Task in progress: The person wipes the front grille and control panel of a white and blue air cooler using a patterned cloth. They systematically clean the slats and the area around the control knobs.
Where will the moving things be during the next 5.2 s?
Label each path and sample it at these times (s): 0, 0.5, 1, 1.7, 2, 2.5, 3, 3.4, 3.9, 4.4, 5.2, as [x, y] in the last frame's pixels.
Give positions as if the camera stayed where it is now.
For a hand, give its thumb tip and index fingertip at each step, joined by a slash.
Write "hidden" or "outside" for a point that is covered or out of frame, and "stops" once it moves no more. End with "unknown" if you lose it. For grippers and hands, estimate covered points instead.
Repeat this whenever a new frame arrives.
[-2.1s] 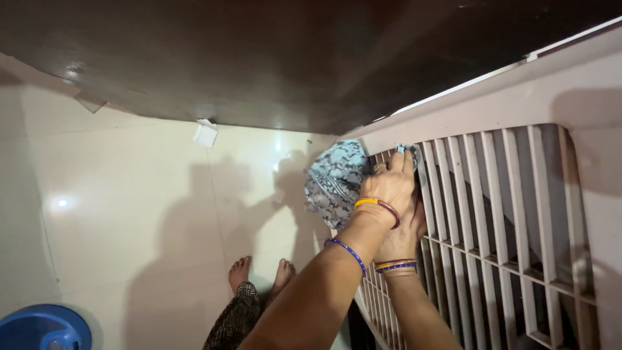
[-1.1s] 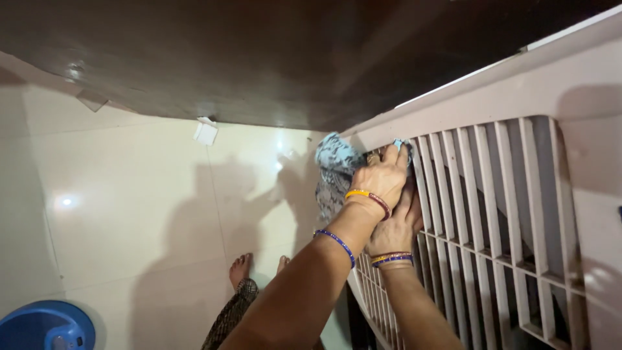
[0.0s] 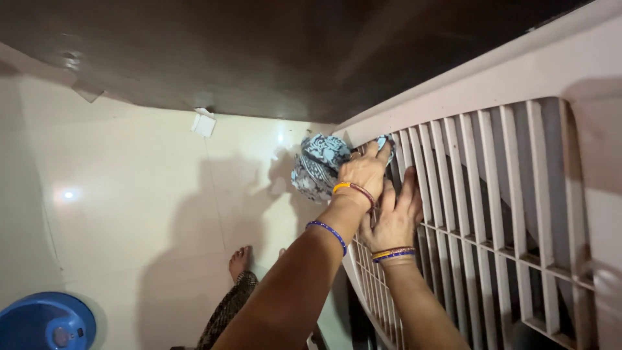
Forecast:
blue patterned cloth: [324, 165] [314, 189] [331, 168] [328, 173] [321, 170] [329, 163] [311, 172] [327, 166] [274, 213] [335, 175] [324, 196]
left hand: [378, 170]/[388, 145] [371, 167]/[382, 145] [381, 184]/[392, 166] [380, 182]/[390, 165] [366, 174]/[387, 151] [379, 172]/[397, 149] [372, 165]/[388, 142] [379, 185]/[394, 164] [321, 200]/[344, 186] [361, 197]/[383, 179] [364, 224]/[391, 211]
right hand: [364, 213]/[389, 179] [363, 216]/[386, 183] [362, 212]/[389, 182] [366, 213]/[390, 184] [367, 215]/[387, 184] [365, 212]/[388, 185] [365, 216]/[385, 186] [363, 212]/[387, 185] [370, 231]/[369, 212] [380, 256]/[388, 224] [370, 259]/[378, 229]

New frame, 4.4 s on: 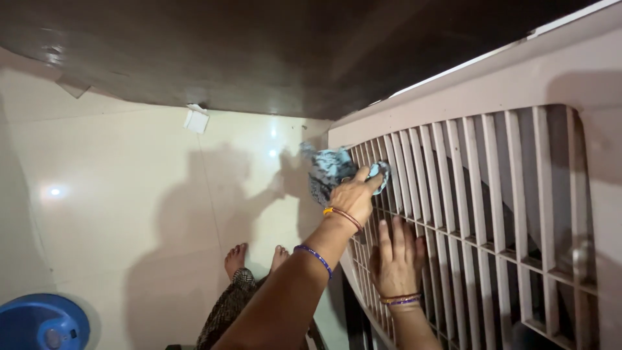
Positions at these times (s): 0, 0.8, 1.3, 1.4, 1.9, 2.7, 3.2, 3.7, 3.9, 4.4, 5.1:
blue patterned cloth: [332, 172] [322, 193] [323, 198] [321, 196] [327, 201] [326, 210] [326, 217] [330, 196] [330, 208] [336, 220] [333, 232]
left hand: [359, 195]/[381, 176] [362, 221]/[389, 208] [373, 226]/[394, 213] [373, 225]/[394, 214] [376, 228]/[394, 214] [380, 233]/[393, 218] [381, 238]/[397, 218] [383, 215]/[396, 202] [380, 216]/[393, 202] [383, 231]/[399, 214] [389, 240]/[402, 218]
right hand: [378, 254]/[387, 221] [368, 255]/[375, 226] [354, 256]/[371, 225] [352, 258]/[370, 226] [351, 265]/[368, 231] [355, 258]/[368, 232] [352, 265]/[367, 232] [353, 261]/[374, 223] [363, 262]/[384, 231] [362, 265]/[403, 233] [363, 268]/[404, 234]

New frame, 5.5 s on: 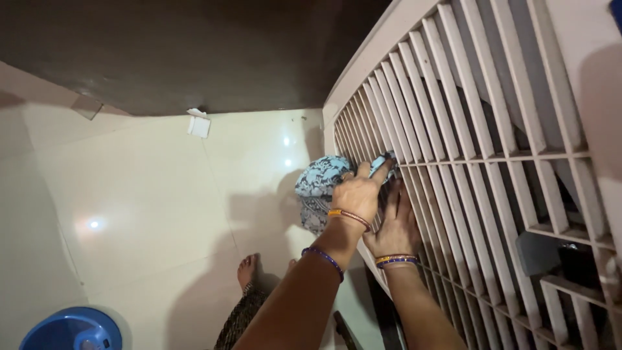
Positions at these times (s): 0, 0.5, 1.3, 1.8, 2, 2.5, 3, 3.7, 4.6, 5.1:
blue patterned cloth: [321, 187] [310, 166] [307, 176] [298, 153] [301, 140] [305, 148] [300, 154] [307, 156] [314, 149] [321, 175]
left hand: [373, 186]/[389, 160] [362, 177]/[384, 154] [340, 182]/[363, 157] [332, 134]/[348, 104] [336, 129]/[351, 100] [347, 149]/[359, 124] [353, 147]/[360, 136] [352, 158]/[363, 146] [358, 171]/[371, 155] [352, 166]/[372, 152]
right hand: [361, 226]/[401, 181] [353, 218]/[398, 179] [352, 221]/[390, 180] [351, 218]/[384, 179] [348, 218]/[385, 178] [347, 218]/[384, 177] [349, 216]/[390, 178] [352, 212]/[390, 178] stops

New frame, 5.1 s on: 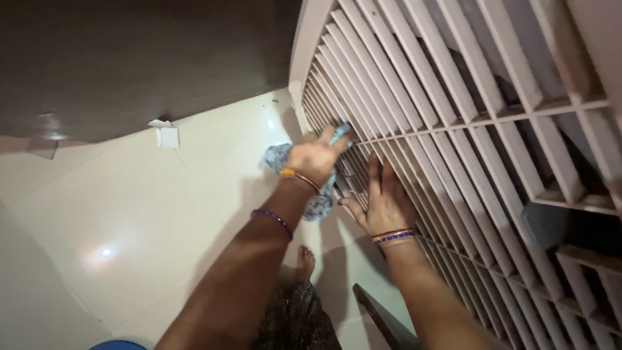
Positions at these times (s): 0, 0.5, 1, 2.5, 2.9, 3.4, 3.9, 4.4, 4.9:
blue patterned cloth: [296, 171] [281, 147] [282, 155] [297, 173] [267, 128] [304, 170] [295, 149] [275, 135] [302, 186]
left hand: [328, 154]/[347, 132] [323, 147]/[345, 120] [321, 150]/[344, 127] [306, 127]/[329, 107] [301, 119]/[322, 88] [289, 120]/[306, 86] [290, 107]/[312, 83] [318, 135]/[340, 110] [324, 131]/[342, 116]
right hand: [341, 203]/[378, 155] [342, 199]/[378, 156] [340, 208]/[378, 161] [333, 192]/[381, 159] stops

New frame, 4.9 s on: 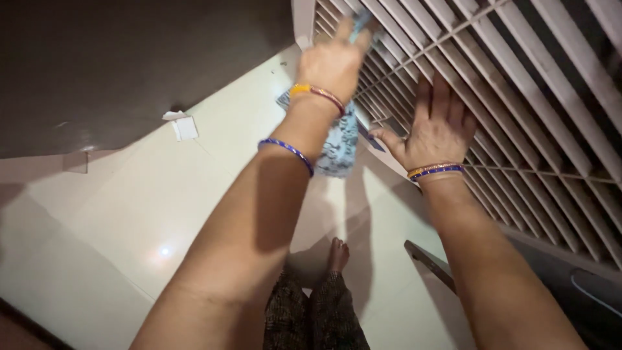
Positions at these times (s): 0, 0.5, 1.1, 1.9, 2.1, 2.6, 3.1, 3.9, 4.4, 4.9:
blue patterned cloth: [336, 134] [331, 100] [243, 37] [286, 70] [304, 85] [340, 127] [384, 131] [336, 126] [333, 118] [351, 124]
left hand: [350, 57]/[370, 33] [381, 89]/[400, 57] [312, 26]/outside [304, 34]/outside [342, 51]/[351, 14] [338, 46]/[360, 11] [376, 86]/[404, 57] [378, 102]/[401, 54] [380, 96]/[401, 54] [351, 144]/[363, 110]
right hand: [370, 135]/[427, 78] [378, 134]/[429, 78] [372, 137]/[430, 81] [372, 135]/[429, 78] [372, 136]/[429, 79] [373, 141]/[429, 76] [381, 145]/[428, 76] stops

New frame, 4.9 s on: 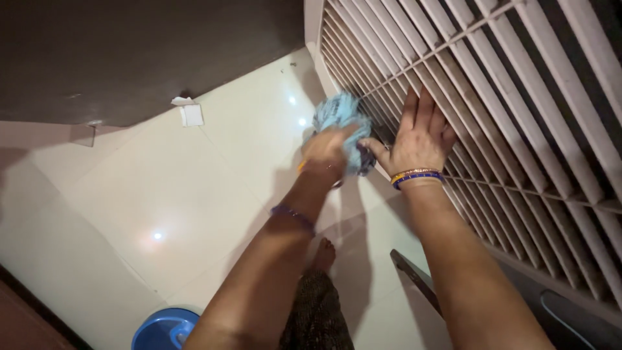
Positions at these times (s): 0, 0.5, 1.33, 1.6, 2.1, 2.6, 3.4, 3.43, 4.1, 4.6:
blue patterned cloth: [343, 126] [275, 152] [314, 98] [311, 85] [309, 87] [320, 89] [302, 93] [317, 99] [328, 81] [306, 79]
left hand: [341, 144]/[356, 114] [278, 145]/[267, 144] [286, 38]/[284, 54] [314, 18]/[323, 30] [320, 42]/[329, 23] [323, 35]/[328, 27] [345, 62]/[352, 51] [341, 57]/[348, 49] [322, 49]/[327, 33] [337, 50]/[341, 35]
right hand: [366, 145]/[416, 89] [359, 139]/[418, 88] [393, 135]/[414, 84] [380, 146]/[409, 92] [393, 129]/[405, 84] [384, 127]/[374, 91] [386, 140]/[392, 90] [386, 143]/[393, 91] [381, 158]/[391, 89] [381, 163]/[395, 87]

